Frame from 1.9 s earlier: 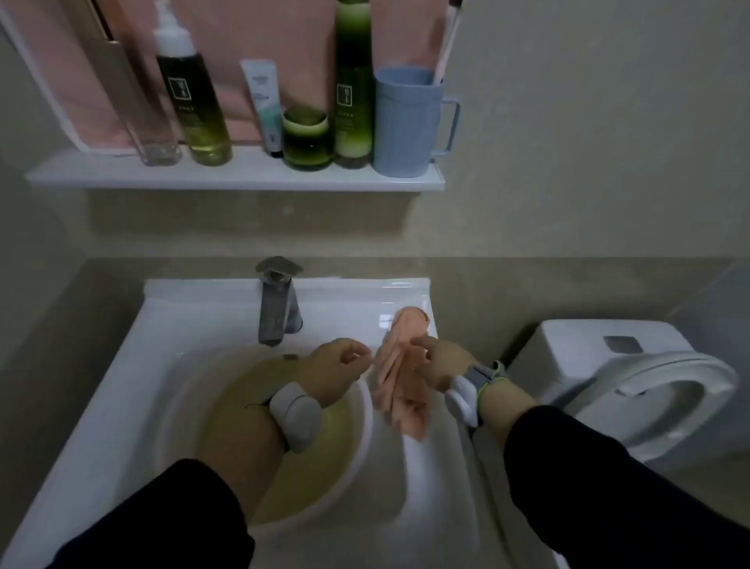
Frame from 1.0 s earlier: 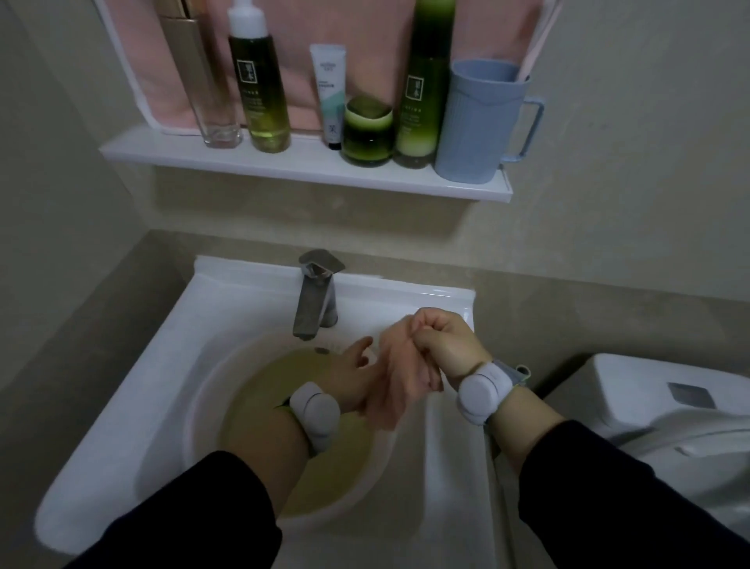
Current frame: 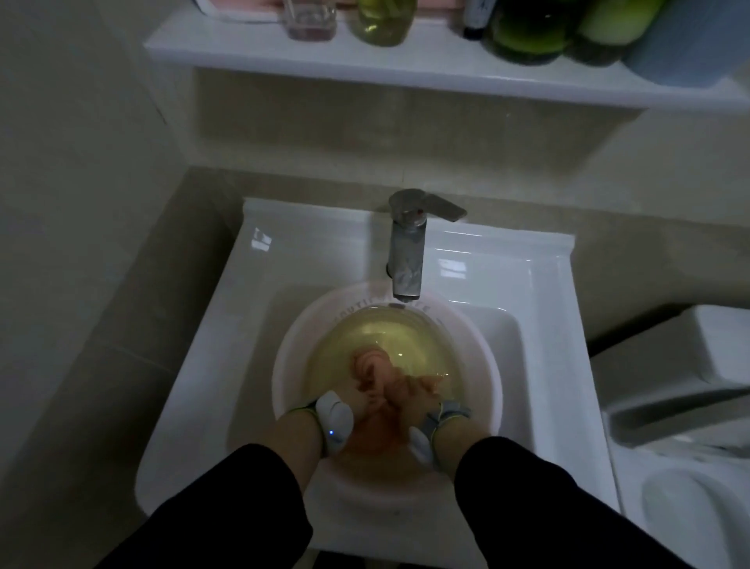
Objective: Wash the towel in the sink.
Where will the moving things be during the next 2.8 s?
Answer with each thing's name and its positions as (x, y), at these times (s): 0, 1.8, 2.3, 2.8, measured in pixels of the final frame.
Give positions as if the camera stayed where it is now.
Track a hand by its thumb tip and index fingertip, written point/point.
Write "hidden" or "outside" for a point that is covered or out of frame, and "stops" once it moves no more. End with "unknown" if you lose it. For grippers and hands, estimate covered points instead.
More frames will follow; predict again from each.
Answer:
left hand: (385, 385)/(371, 378) (357, 378)/(360, 376) unknown
right hand: (396, 411)/(398, 376) (424, 365)/(437, 351) (366, 384)/(372, 384) (400, 370)/(391, 368)

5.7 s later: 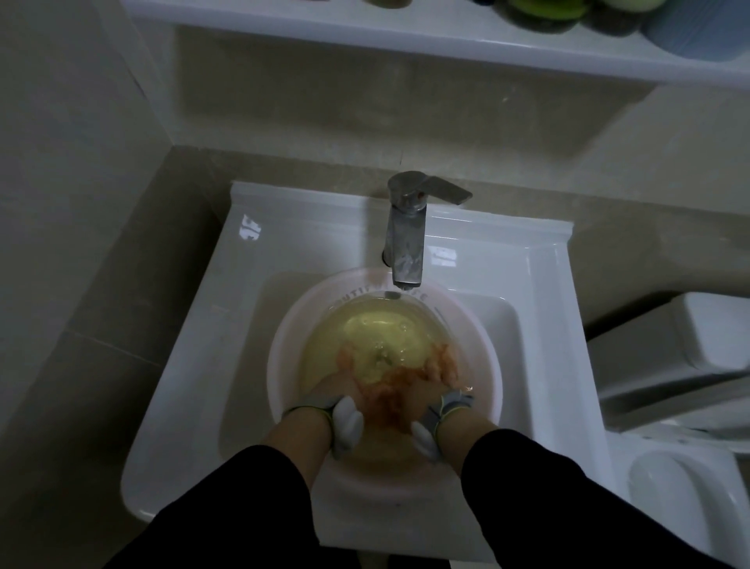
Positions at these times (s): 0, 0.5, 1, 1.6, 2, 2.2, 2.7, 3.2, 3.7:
pink towel: hidden (383, 372) (390, 362) (411, 363) (409, 360) (414, 369) (390, 347) (399, 376) (393, 364)

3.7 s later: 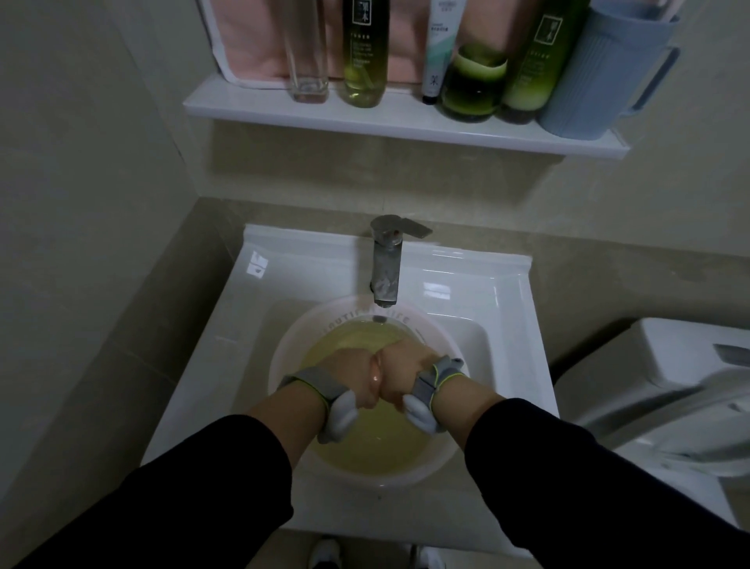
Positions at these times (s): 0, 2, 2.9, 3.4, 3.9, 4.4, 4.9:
pink towel: (376, 373) (390, 363) (423, 375) (416, 348) (426, 365) (399, 365) (372, 425)
left hand: (368, 394)/(367, 390) (382, 374)/(386, 356) (441, 386)/(435, 393) unknown
right hand: (406, 378)/(393, 387) (401, 379)/(399, 378) (403, 333)/(397, 327) (422, 339)/(410, 338) (412, 330)/(411, 344) (426, 378)/(420, 346) (366, 379)/(349, 396)

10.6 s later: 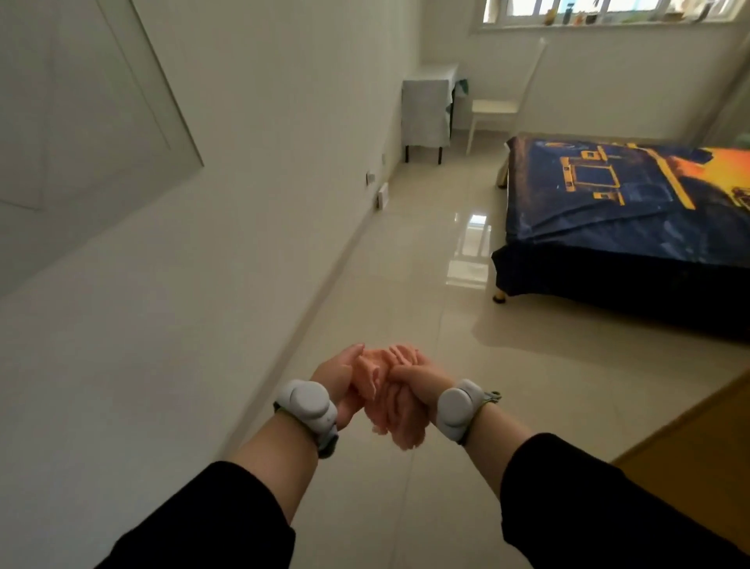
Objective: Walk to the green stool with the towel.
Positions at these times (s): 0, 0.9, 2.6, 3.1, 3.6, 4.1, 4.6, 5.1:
pink towel: (388, 393) (418, 193) (453, 98) (461, 78) (479, 74) (492, 68) (524, 63) (556, 58)
left hand: (368, 357)/(381, 360) (412, 173)/(415, 181) (458, 76)/(459, 89) (464, 68)/(464, 70) (475, 58)/(474, 66) (489, 54)/(487, 63) (523, 54)/(523, 56) (555, 50)/(555, 51)
right hand: (387, 376)/(384, 361) (420, 168)/(420, 176) (458, 80)/(454, 90) (463, 71)/(464, 73) (494, 70)/(493, 74) (506, 63)/(504, 68) (542, 58)/(536, 65) (573, 55)/(572, 58)

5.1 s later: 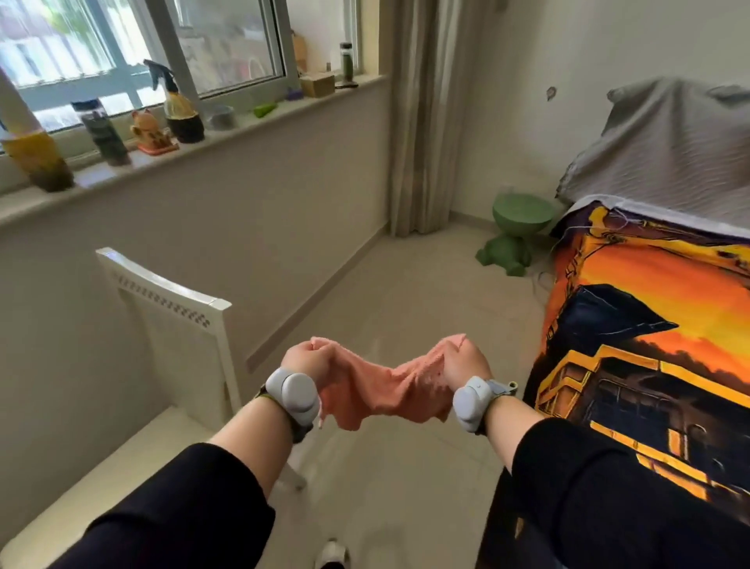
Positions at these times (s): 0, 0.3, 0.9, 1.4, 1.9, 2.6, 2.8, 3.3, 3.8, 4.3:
pink towel: (384, 387) (391, 295) (446, 226) (472, 193) (502, 166) (522, 150) (521, 149) (514, 155) (510, 183) (522, 194)
left hand: (327, 351)/(332, 357) (331, 264)/(335, 265) (394, 188)/(395, 198) (431, 173)/(425, 180) (461, 157)/(461, 160) (514, 145)/(520, 144) (520, 147)/(522, 145) (512, 157)/(510, 162) (506, 174)/(510, 173) (522, 189)/(520, 192)
right hand: (451, 345)/(442, 350) (466, 277)/(458, 281) (516, 224)/(513, 230) (535, 179)/(528, 182) (552, 165)/(548, 165) (541, 147)/(540, 149) (531, 147)/(527, 148) (513, 155)/(507, 155) (517, 181)/(515, 182) (533, 183)/(533, 185)

